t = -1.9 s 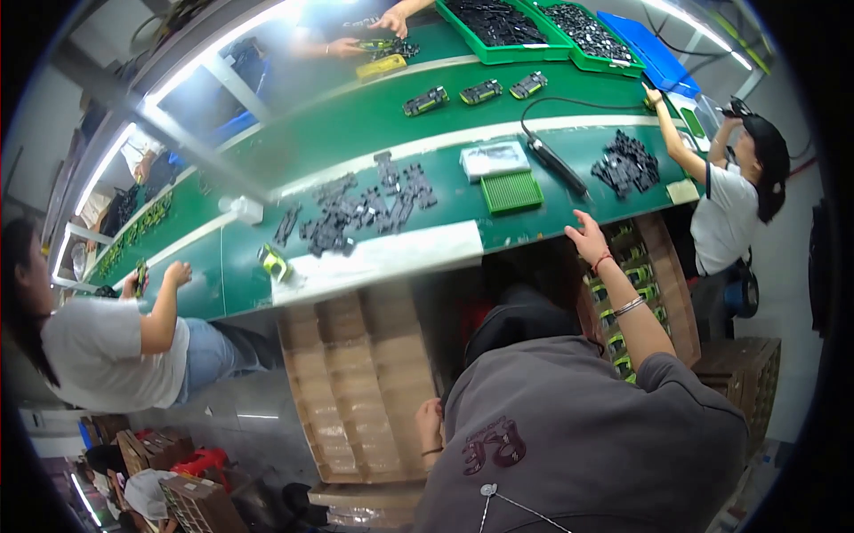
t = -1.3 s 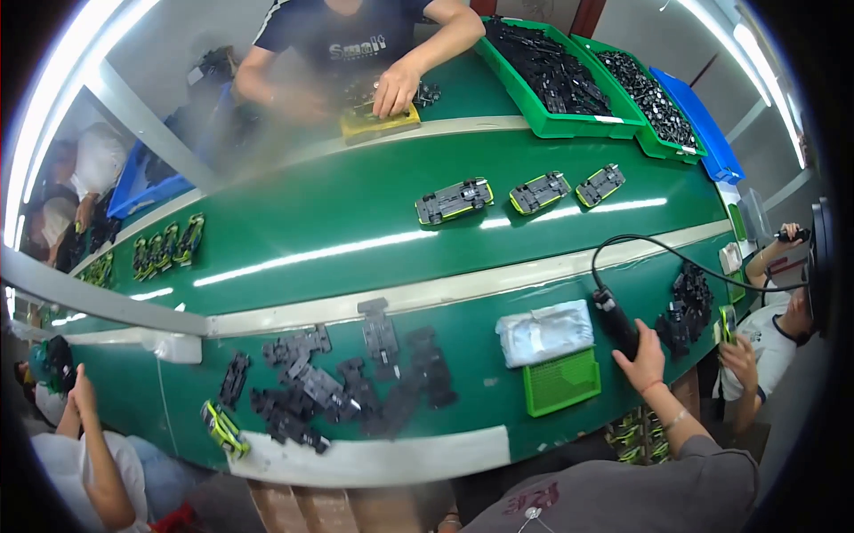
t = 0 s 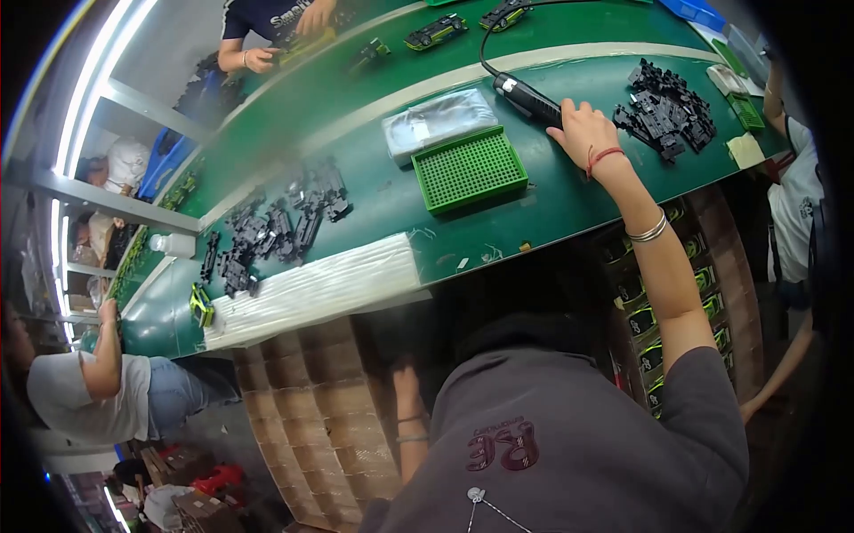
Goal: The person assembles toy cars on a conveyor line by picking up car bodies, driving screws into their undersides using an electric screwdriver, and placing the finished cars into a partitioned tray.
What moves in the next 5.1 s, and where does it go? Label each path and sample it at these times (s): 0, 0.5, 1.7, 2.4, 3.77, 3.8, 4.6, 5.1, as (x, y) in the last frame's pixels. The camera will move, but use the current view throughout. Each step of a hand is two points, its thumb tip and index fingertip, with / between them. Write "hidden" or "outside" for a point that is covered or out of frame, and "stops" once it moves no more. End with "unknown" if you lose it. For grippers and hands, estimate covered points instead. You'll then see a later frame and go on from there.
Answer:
black electric screwdriver: (536, 104) (645, 61) (621, 83) (611, 60) (472, 59) (472, 58) outside (464, 15)
lime green toy car: (436, 32) (436, 32) (441, 118) stops
left hand: (415, 361)/(414, 355) (413, 100)/(406, 81) (425, 149)/(430, 117) (433, 147)/(438, 113) stops
right hand: (553, 128)/(572, 115) (596, 93)/(606, 86) (637, 124)/(602, 111) (686, 143)/(598, 96) (533, 126)/(473, 130) (534, 125)/(473, 129) (539, 23)/(466, 44) (510, 25)/(460, 55)

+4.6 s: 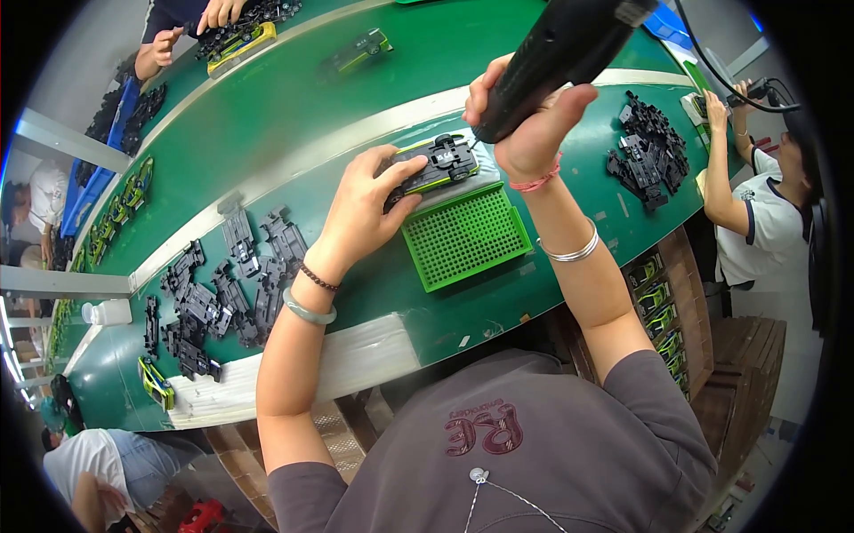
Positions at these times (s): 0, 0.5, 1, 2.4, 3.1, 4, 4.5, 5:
black electric screwdriver: (554, 56) (515, 61) (489, 58) (520, 124) (389, 54) (347, 69) (580, 61) (590, 136)
lime green toy car: (430, 167) (429, 165) (428, 167) hidden (409, 178) (416, 173) (409, 166) (159, 185)
right hand: (608, 102)/(483, 85) (559, 83)/(465, 92) (523, 61)/(452, 99) (546, 183)/(455, 165) (457, 97)/(351, 118) (395, 92)/(341, 138) (638, 129)/(490, 83) (608, 177)/(544, 146)

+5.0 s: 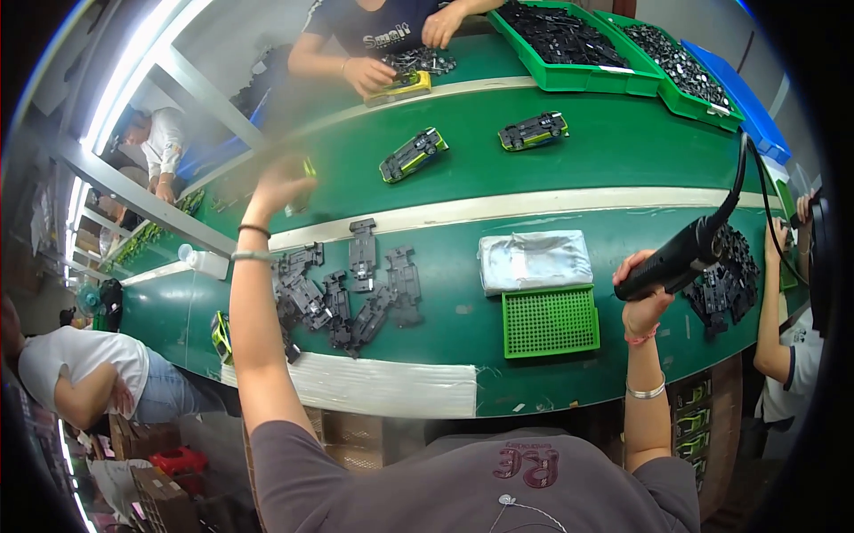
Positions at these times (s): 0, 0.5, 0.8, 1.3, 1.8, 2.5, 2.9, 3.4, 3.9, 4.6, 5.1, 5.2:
black electric screwdriver: (671, 261) (672, 270) (673, 272) (666, 243) (635, 257) (631, 295) stops
lime green toy car: (302, 184) (290, 183) (281, 182) (266, 181) (266, 181) hidden hidden hidden hidden hidden hidden hidden
lime green toy car: hidden (351, 163) (386, 136) (232, 233) (280, 273) (429, 310) (440, 306) (455, 310) (479, 308) (470, 355) (479, 343) (476, 339)
left hand: (311, 183)/(304, 156) (362, 129)/(357, 120) (385, 143)/(387, 130) (236, 247)/(228, 219) (259, 300)/(272, 257) (393, 334)/(431, 284) (409, 325)/(446, 286) (424, 329)/(454, 284) (463, 342)/(463, 288) (431, 347)/(444, 292) (433, 344)/(475, 300) (437, 346)/(474, 307)
right hand: (675, 301)/(634, 261) (678, 305)/(636, 268) (677, 307)/(635, 268) (675, 274)/(641, 252) (640, 282)/(660, 288) (481, 316)/(473, 270) (478, 340)/(487, 283) (484, 333)/(485, 281) (468, 334)/(471, 281) (458, 378)/(461, 320) (466, 366)/(483, 298) (468, 357)/(492, 291)

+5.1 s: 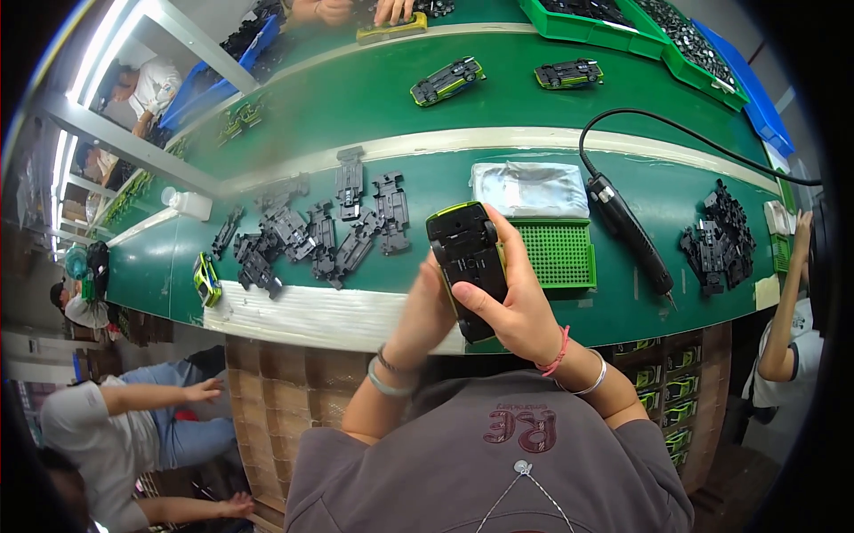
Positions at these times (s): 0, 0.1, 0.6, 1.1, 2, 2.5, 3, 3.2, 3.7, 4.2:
lime green toy car: (471, 270) (468, 267) (471, 262) (456, 259) (470, 262) (460, 259) (463, 260) (462, 259) (472, 266) (477, 268)
left hand: (423, 262)/(468, 223) (427, 266)/(466, 230) (435, 264)/(458, 227) (412, 248)/(457, 226) (423, 250)/(462, 226) (414, 245)/(461, 225) (420, 245)/(473, 231) (422, 245)/(473, 227) (430, 251)/(469, 226) (438, 255)/(475, 228)
right hand: (459, 289)/(477, 218) (460, 280)/(486, 212) (488, 232)/(489, 220) (483, 250)/(481, 221) (490, 226)/(489, 212) (512, 248)/(492, 214) (520, 252)/(495, 220) (522, 252)/(505, 232) (496, 239)/(500, 220) (494, 234)/(498, 209)

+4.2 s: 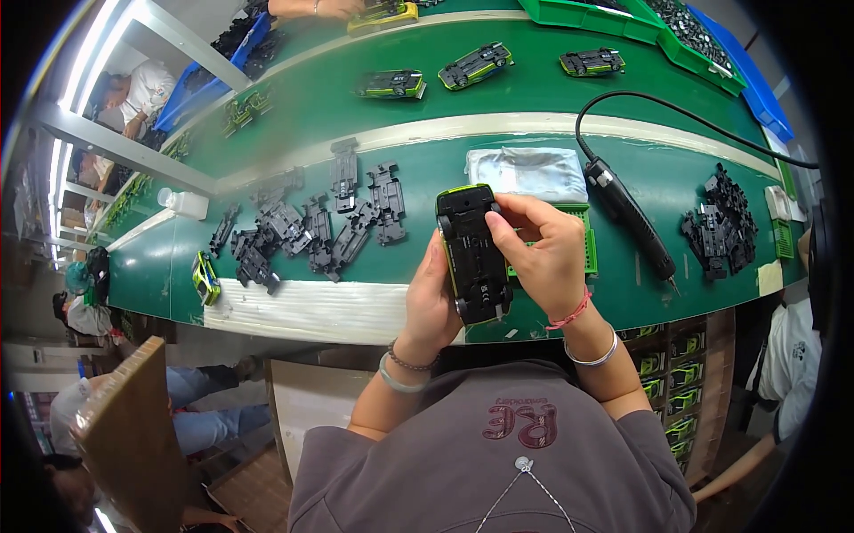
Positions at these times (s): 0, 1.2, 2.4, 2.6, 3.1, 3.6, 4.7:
black electric screwdriver: (630, 219) (630, 219) (630, 219) (630, 219) (630, 219) (630, 219) (699, 220)
lime green toy car: (474, 255) (463, 250) (341, 208) (313, 248) (187, 297) hidden (197, 231)
lime green toy car: (392, 85) (392, 85) (392, 85) (392, 85) (392, 85) (392, 85) (557, 166)
left hand: (434, 243)/(471, 215) (419, 236)/(474, 219) (284, 236)/(294, 183) (300, 245)/(295, 208) (175, 281)/(167, 286) (239, 142)/(229, 130) (519, 196)/(529, 162)
right hand: (490, 220)/(493, 195) (500, 215)/(486, 194) (425, 383)/(402, 326) (482, 338)/(474, 324) (682, 237)/(662, 225) (640, 236)/(665, 208) (654, 213)/(665, 200)

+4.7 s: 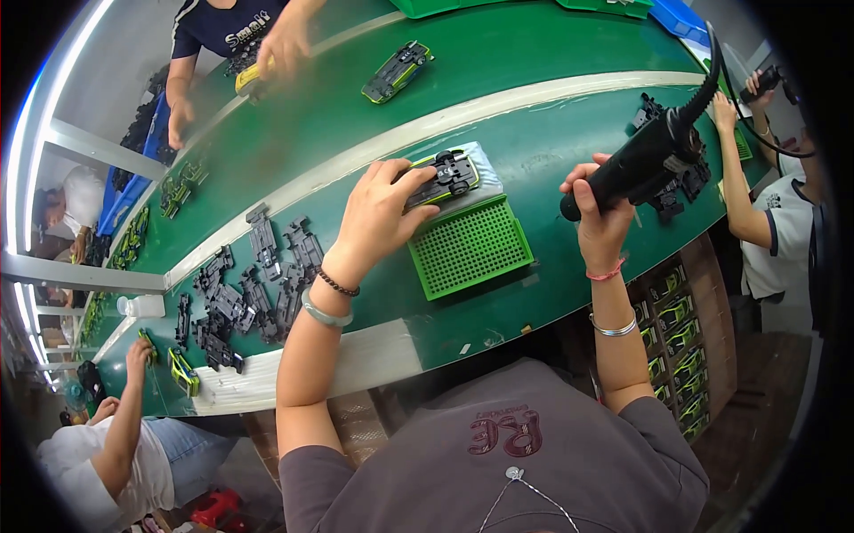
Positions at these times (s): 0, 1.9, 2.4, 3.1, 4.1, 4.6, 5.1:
black electric screwdriver: (631, 168) (573, 153) (525, 67) (478, 78) (521, 147) (497, 148) (367, 100)
lime green toy car: (435, 180) (434, 179) (435, 180) (436, 180) (431, 179) (427, 180) (409, 195)
left hand: (431, 208)/(429, 171) (434, 207)/(433, 169) (435, 210)/(435, 174) (434, 211)/(434, 174) (435, 208)/(434, 173) (428, 211)/(426, 167) (391, 222)/(383, 178)
right hand: (577, 178)/(589, 158) (640, 234)/(498, 167) (586, 105)/(474, 97) (519, 78)/(451, 113) (573, 204)/(467, 183) (560, 205)/(454, 185) (449, 127)/(349, 144)

